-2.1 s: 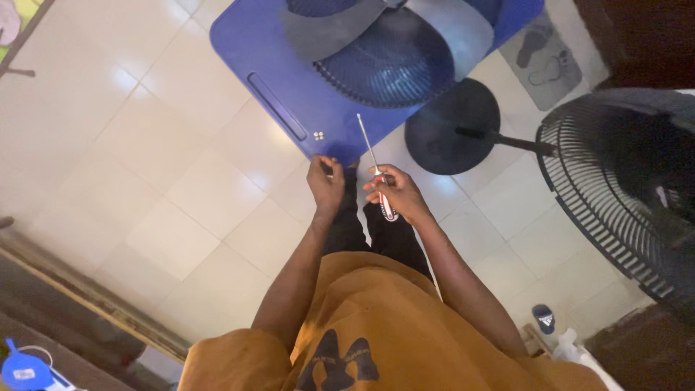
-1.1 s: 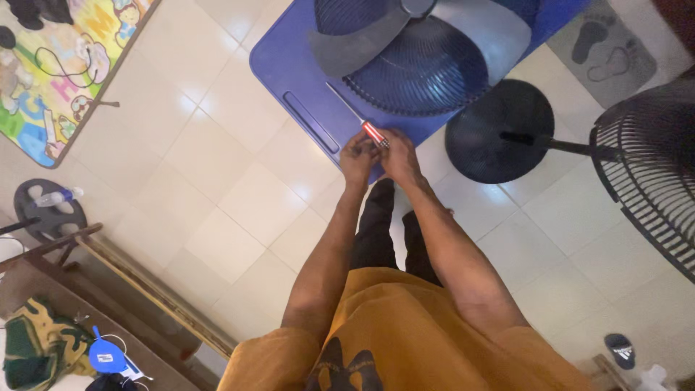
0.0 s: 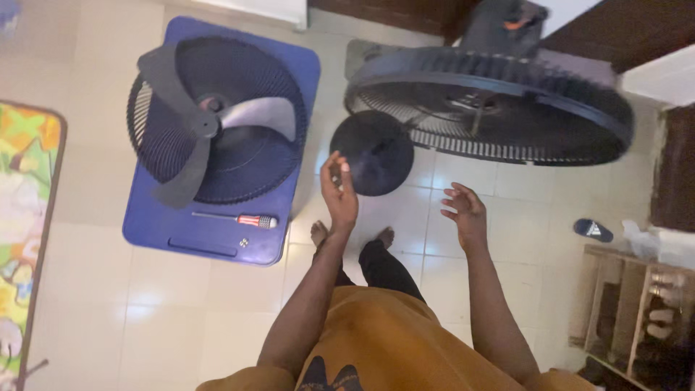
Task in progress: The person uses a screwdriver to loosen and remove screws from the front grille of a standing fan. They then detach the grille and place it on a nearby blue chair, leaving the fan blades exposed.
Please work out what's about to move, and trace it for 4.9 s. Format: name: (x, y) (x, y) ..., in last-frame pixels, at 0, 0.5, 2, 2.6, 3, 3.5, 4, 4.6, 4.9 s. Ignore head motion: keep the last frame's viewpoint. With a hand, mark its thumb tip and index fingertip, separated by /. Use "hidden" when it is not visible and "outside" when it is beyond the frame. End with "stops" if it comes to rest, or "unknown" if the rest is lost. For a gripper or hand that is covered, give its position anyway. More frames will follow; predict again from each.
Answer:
black rear fan grille with center hole: (483, 106) (483, 106) (471, 133) (473, 106) (427, 107) (395, 105) (305, 174) (238, 192) (251, 134)
left hand: (345, 167)/(337, 153) (317, 91)/(308, 67) (220, 104)/(280, 45) (243, 102)/(232, 51) (220, 109)/(196, 76) (335, 150)/(319, 102) (256, 186)/(269, 141) (263, 159)/(263, 129) (316, 109)/(244, 104)
right hand: (456, 195)/(453, 185) (580, 165)/(577, 148) (684, 147)/(624, 104) (665, 133)/(657, 88) (604, 166)/(646, 107) (512, 198)/(558, 181) (368, 224)/(392, 180) (362, 265)/(356, 198) (367, 210)/(381, 166)

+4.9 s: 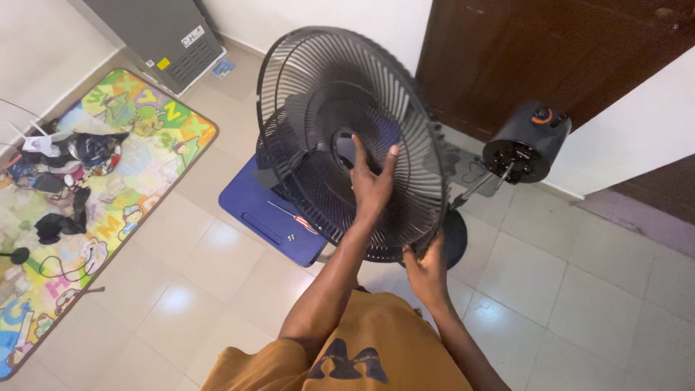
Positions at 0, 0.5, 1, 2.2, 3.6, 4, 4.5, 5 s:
black rear fan grille with center hole: (352, 147) (366, 132) (325, 150) (304, 123) (324, 116) stops
left hand: (397, 150)/(353, 135) (266, 170)/(237, 159) (270, 210)/(260, 195) (265, 169)/(259, 172) (381, 182)/(385, 178) (489, 163)/(499, 174) (499, 157)/(493, 149) (497, 153)/(487, 133)
right hand: (404, 246)/(428, 217) (435, 224)/(440, 190) (404, 187)/(416, 165) (367, 155)/(382, 150) (499, 185)/(504, 192) (501, 171)/(501, 176) (501, 171)/(496, 173) (506, 173)/(499, 176)

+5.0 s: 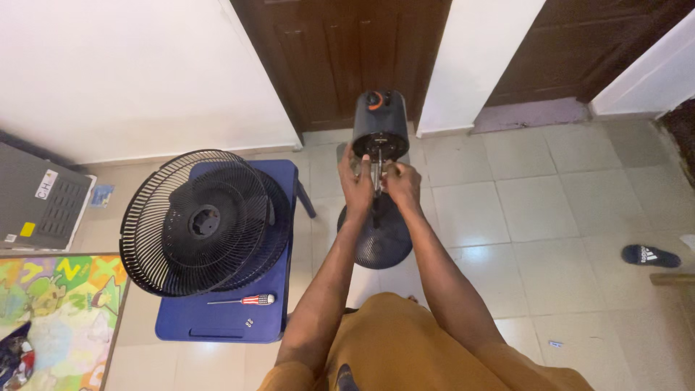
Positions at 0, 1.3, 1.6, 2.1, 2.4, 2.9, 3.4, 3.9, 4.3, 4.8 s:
left hand: (366, 158)/(350, 144) (358, 151)/(350, 139) (353, 153)/(347, 142) (350, 150)/(353, 141) (353, 156)/(356, 152) (365, 165)/(384, 169) (372, 168)/(385, 167) (373, 172)/(372, 161) (375, 175)/(361, 166) (369, 194)/(361, 181)
right hand: (389, 164)/(386, 170) (404, 141)/(411, 126) (403, 154)/(415, 138) (390, 162)/(401, 165) (381, 170)/(386, 173) (379, 168)/(378, 175) (386, 166)/(386, 171) (381, 167)/(386, 172) (383, 168)/(385, 172) (381, 177)/(376, 182)

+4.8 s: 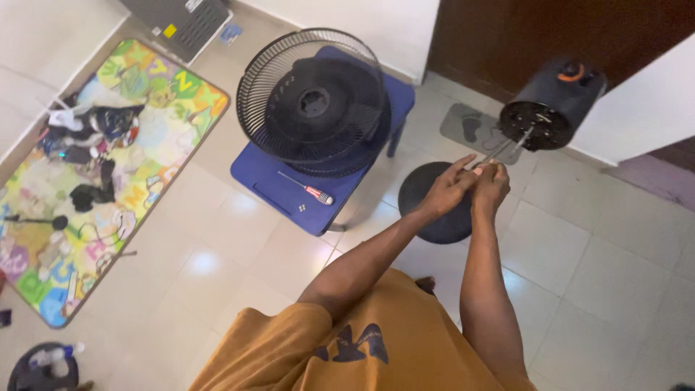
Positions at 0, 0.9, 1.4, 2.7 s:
black rear fan grille with center hole: (312, 100) (312, 100) (293, 94) (298, 80)
left hand: (476, 173)/(471, 155) (264, 197)/(269, 195) (258, 146)/(251, 152) (226, 147)/(207, 121)
right hand: (491, 164)/(482, 165) (309, 174)/(315, 174) (347, 122)/(369, 115) (406, 97)/(420, 85)

